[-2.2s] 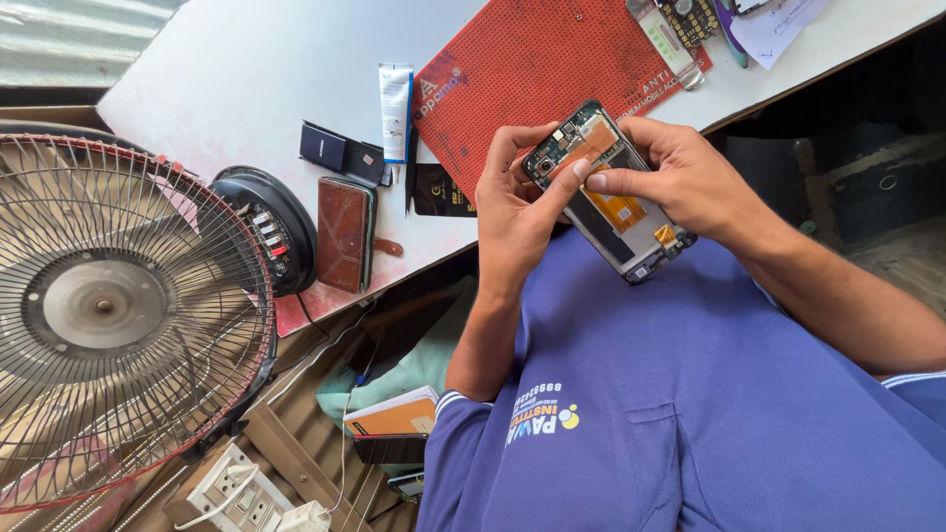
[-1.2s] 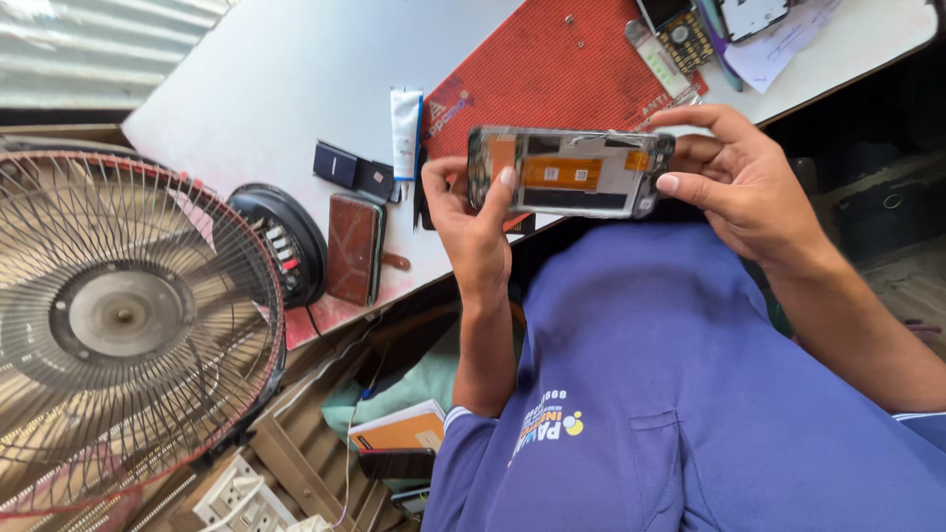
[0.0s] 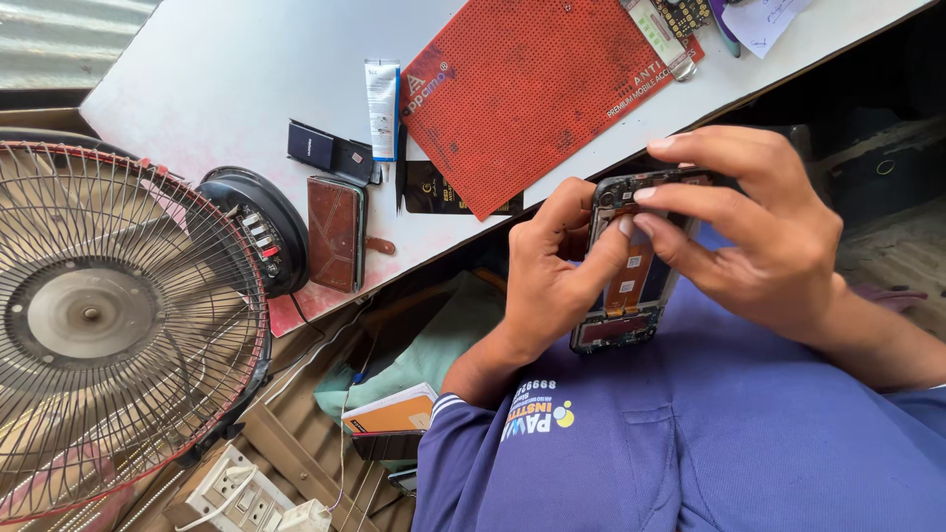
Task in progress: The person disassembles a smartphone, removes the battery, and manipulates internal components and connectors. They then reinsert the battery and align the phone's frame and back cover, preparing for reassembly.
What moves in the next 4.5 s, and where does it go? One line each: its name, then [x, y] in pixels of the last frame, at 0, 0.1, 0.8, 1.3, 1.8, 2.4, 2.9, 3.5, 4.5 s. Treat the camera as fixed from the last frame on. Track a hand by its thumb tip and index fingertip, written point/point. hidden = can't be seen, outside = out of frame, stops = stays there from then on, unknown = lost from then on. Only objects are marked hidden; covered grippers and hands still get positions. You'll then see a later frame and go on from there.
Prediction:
opened smartphone without back cover: [639, 260] [641, 261] [656, 260] [671, 263] [682, 269] [681, 271] [676, 270] stops
left hand: [626, 223]/[620, 213] [632, 227]/[625, 216] [641, 225]/[647, 173] [669, 242]/[676, 195] [692, 262]/[700, 216] [692, 259]/[697, 222] [687, 261]/[687, 219] [680, 255]/[682, 211] [660, 241]/[669, 190]
right hand: [642, 215]/[655, 191] [641, 206]/[656, 192] [667, 216]/[682, 203] [706, 239]/[701, 221] [720, 253]/[718, 246] [719, 255]/[711, 250] [711, 255]/[708, 250] [716, 263]/[712, 249] [675, 252]/[701, 250]

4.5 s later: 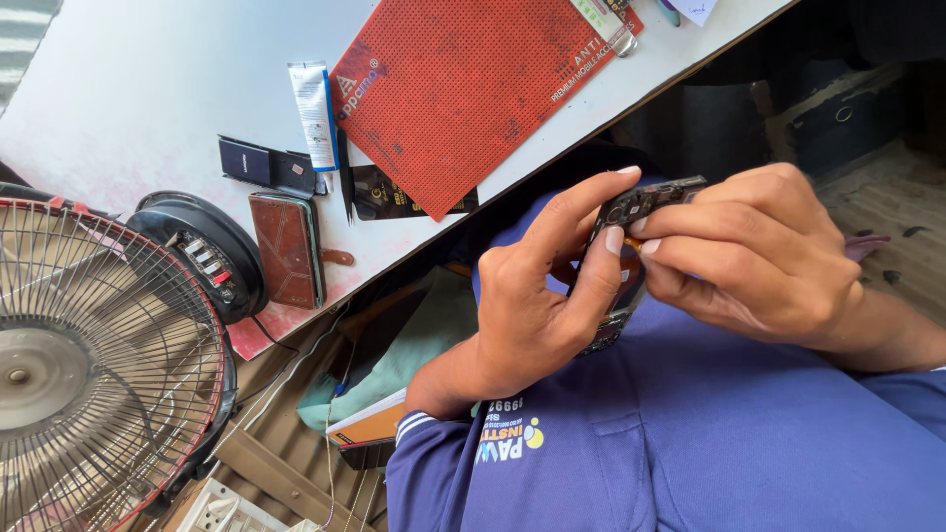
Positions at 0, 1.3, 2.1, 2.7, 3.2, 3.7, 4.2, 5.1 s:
opened smartphone without back cover: [631, 257] [648, 249] [652, 248] [649, 247] [649, 247] [645, 249] [643, 250] [641, 266]
left hand: [616, 232]/[619, 180] [650, 233]/[652, 188] [651, 243]/[653, 192] [647, 242]/[649, 191] [645, 241]/[639, 196] [644, 240]/[643, 194] [640, 238]/[640, 195] [626, 247]/[621, 205]
right hand: [633, 241]/[656, 240] [677, 226]/[680, 219] [682, 238]/[688, 222] [673, 238]/[678, 222] [666, 235]/[655, 233] [679, 221]/[667, 229] [685, 215]/[668, 229] [667, 261]/[677, 196]

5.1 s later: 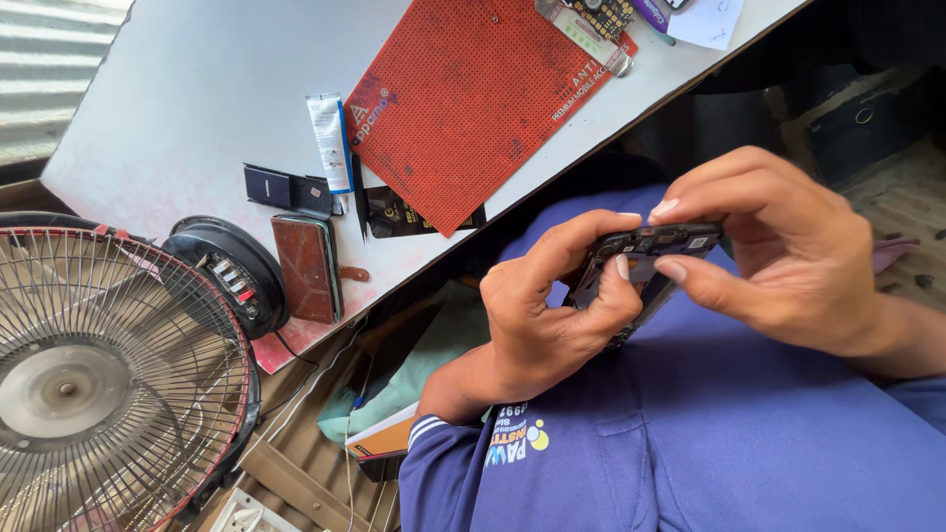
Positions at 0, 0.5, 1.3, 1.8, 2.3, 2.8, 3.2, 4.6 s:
opened smartphone without back cover: [640, 276] [637, 279] [632, 289] [632, 299] [625, 293] [620, 287] [624, 286] [689, 301]
left hand: [625, 258]/[618, 219] [626, 262]/[618, 222] [618, 278]/[604, 239] [617, 291]/[606, 252] [610, 282]/[600, 234] [600, 277]/[591, 230] [609, 276]/[600, 232] [659, 317]/[681, 295]
right hand: [666, 271]/[671, 209] [648, 275]/[660, 225] [638, 281]/[659, 236] [634, 292]/[662, 251] [629, 275]/[653, 262] [620, 293]/[636, 280] [624, 280]/[640, 265] [676, 324]/[739, 295]

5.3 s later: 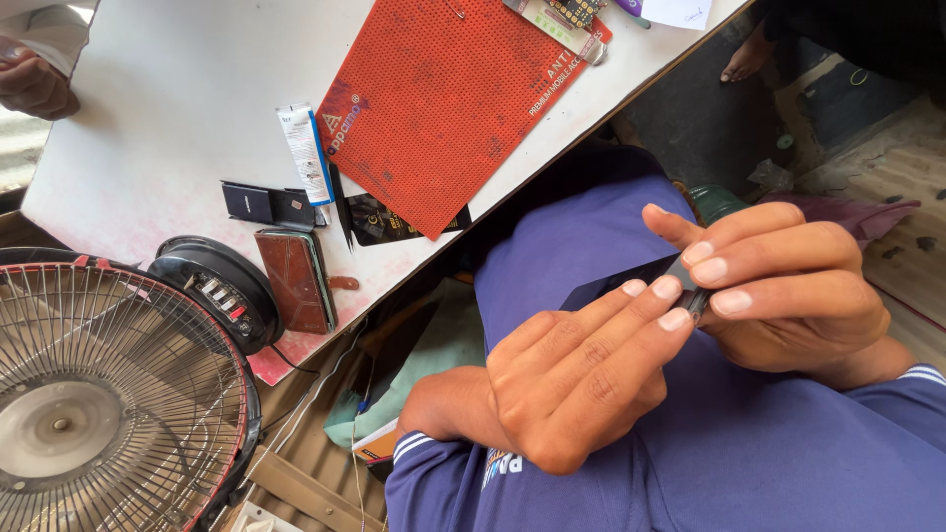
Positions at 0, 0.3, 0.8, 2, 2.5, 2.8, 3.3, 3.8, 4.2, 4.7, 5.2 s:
opened smartphone without back cover: [656, 293] [644, 286] [626, 280] [627, 283] [631, 283] [629, 283] [624, 284] [625, 293] [633, 287] [641, 276] [640, 280]
left hand: [629, 314]/[667, 305] [622, 306]/[646, 297] [608, 306]/[629, 286] [618, 275]/[615, 232] [628, 273]/[622, 233] [626, 274]/[617, 237] [620, 275]/[608, 241] [614, 286]/[607, 251] [619, 282]/[614, 241] [630, 266]/[618, 235] [626, 278]/[617, 246]
right hand: [672, 301]/[727, 290] [655, 305]/[701, 295] [638, 299]/[676, 280] [642, 275]/[640, 265] [647, 270]/[643, 267] [641, 273]/[639, 265] [643, 271]/[640, 269] [638, 292]/[688, 247] [644, 289]/[692, 240] [645, 273]/[696, 220] [651, 288]/[691, 224]

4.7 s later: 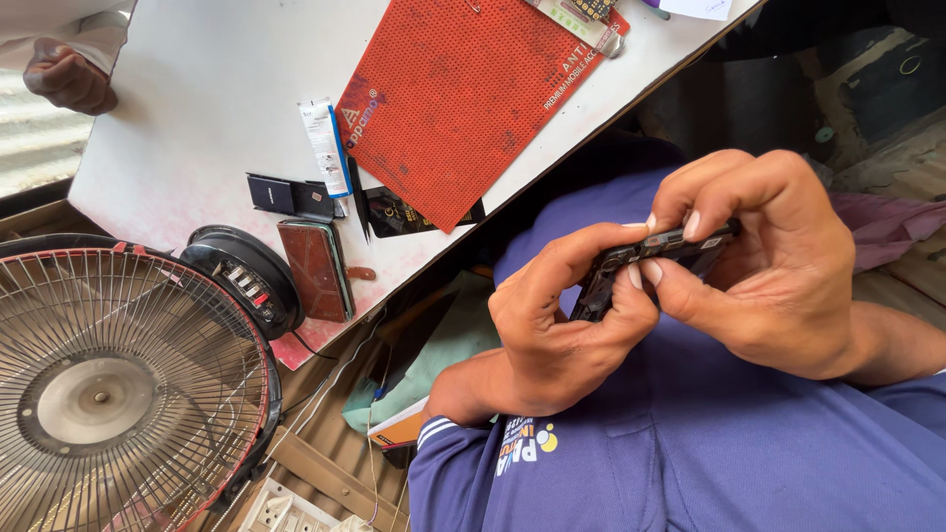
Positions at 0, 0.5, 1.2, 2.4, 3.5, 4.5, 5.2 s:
opened smartphone without back cover: [647, 272] [645, 276] [641, 269] [607, 259] [623, 208] [572, 220] [572, 220]
left hand: [636, 261]/[625, 231] [632, 273]/[623, 241] [635, 264]/[621, 221] [591, 245]/[586, 192] [619, 192]/[603, 177] [582, 232]/[566, 249] [591, 234]/[574, 258]
right hand: [652, 269]/[704, 216] [657, 284]/[699, 220] [645, 268]/[688, 215] [625, 233]/[627, 218] [652, 170]/[673, 124] [618, 227]/[643, 206] [617, 228]/[647, 215]

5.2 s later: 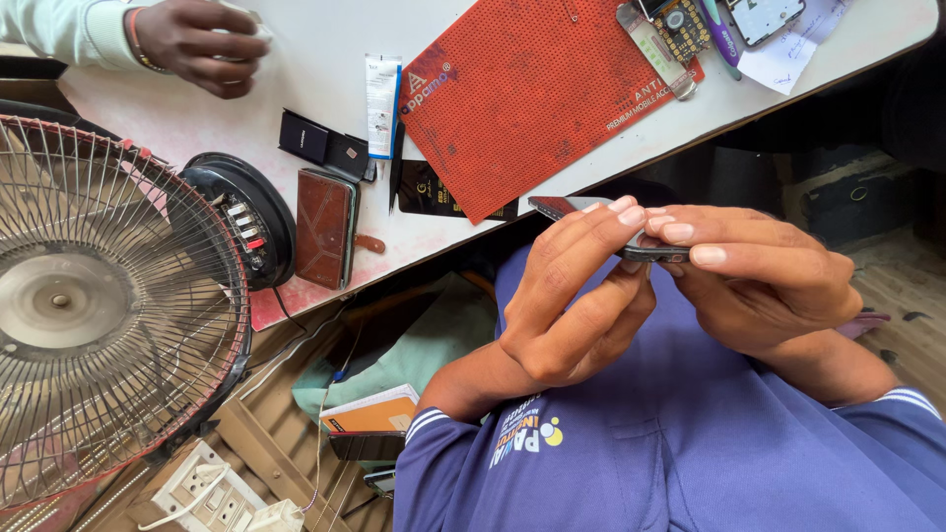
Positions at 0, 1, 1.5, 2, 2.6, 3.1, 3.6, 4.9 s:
opened smartphone without back cover: [628, 231] [642, 204] [658, 193] [674, 201] [680, 198] [679, 197] [674, 192] [636, 231]
left hand: [647, 247]/[631, 264] [654, 213]/[650, 208] [649, 238]/[639, 222] [663, 216]/[611, 180] [662, 216]/[633, 189] [659, 216]/[628, 183] [657, 210]/[627, 187] [618, 258]/[614, 238]
right hand: [660, 251]/[704, 242] [676, 220]/[742, 204] [686, 210]/[759, 179] [686, 209]/[761, 180] [683, 205]/[761, 174] [682, 200]/[769, 166] [678, 198]/[755, 163] [639, 256]/[729, 232]

